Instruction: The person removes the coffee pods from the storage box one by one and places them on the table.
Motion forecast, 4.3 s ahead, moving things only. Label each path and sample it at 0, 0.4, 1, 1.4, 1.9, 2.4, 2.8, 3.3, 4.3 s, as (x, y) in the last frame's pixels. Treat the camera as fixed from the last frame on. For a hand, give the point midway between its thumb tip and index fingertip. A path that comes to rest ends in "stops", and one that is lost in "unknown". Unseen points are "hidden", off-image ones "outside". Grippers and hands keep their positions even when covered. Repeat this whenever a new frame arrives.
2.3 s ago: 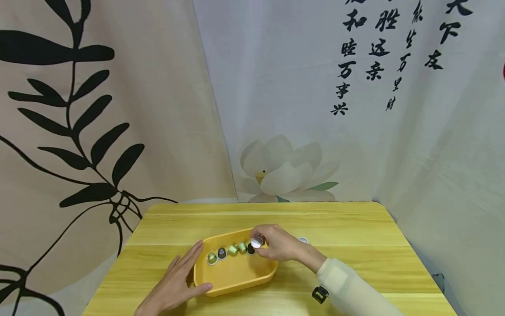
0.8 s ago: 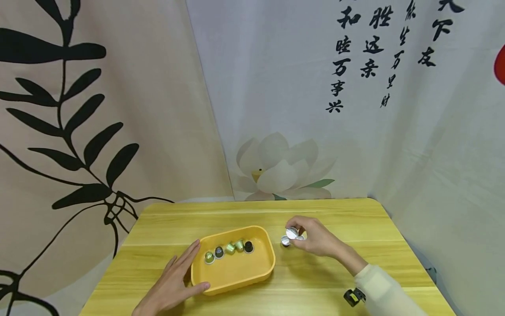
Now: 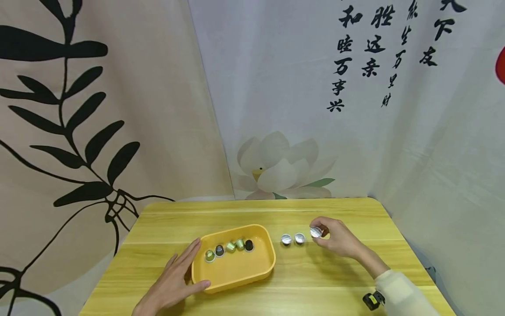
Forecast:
right hand: (307, 235) (306, 234) (305, 238) (304, 238) (304, 239) (304, 237) (302, 237) (300, 229) (282, 223)

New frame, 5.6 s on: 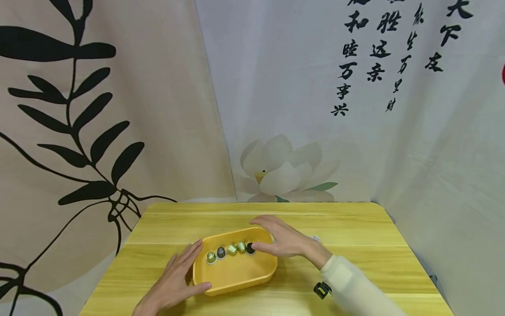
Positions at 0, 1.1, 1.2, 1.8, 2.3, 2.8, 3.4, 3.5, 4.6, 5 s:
black coffee pod: (250, 248) (250, 248) (250, 248) (250, 251) (252, 254) (248, 256) (250, 252) (251, 252) (277, 236) (293, 234)
right hand: (246, 233) (242, 249) (242, 249) (243, 253) (245, 255) (243, 258) (245, 254) (247, 254) (268, 237) (284, 236)

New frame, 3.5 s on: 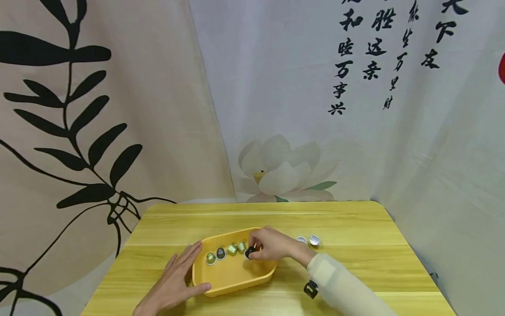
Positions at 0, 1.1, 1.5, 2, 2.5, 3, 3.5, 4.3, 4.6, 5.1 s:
black coffee pod: (250, 252) (275, 236) (291, 233) (298, 231) (310, 230) (320, 232) (327, 234) (328, 239) stops
right hand: (245, 254) (267, 237) (282, 236) (291, 233) (301, 231) (311, 232) (318, 236) (319, 242) stops

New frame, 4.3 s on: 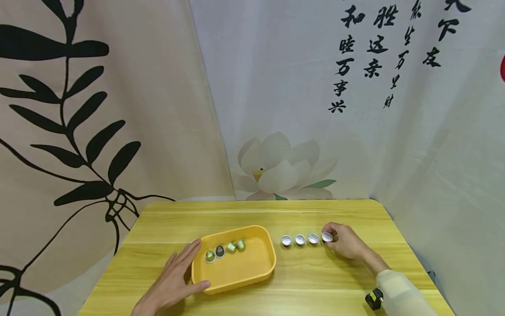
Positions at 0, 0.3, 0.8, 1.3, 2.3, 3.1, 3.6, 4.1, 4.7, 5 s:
right hand: (318, 240) (319, 240) (318, 240) (316, 237) (299, 226) (271, 227) (253, 233) (241, 240) (233, 244) (232, 246)

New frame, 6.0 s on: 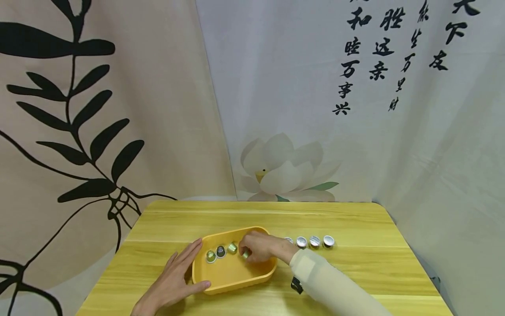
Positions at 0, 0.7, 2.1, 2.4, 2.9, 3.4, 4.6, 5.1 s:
light green coffee pod: (246, 254) (248, 252) (271, 235) (284, 235) (296, 243) (295, 254) stops
right hand: (241, 258) (243, 255) (261, 238) (275, 239) (287, 247) (287, 256) stops

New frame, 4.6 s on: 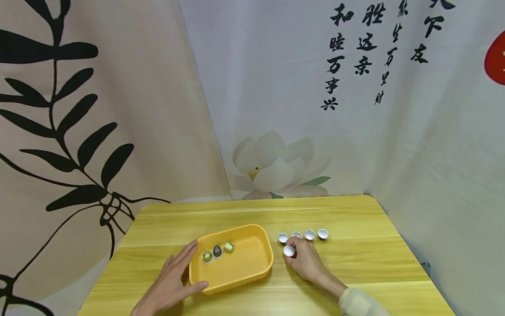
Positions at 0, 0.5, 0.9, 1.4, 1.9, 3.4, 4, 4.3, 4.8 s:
right hand: (282, 254) (281, 252) (280, 253) (278, 251) (276, 241) (219, 248) (218, 251) (222, 255) (226, 258)

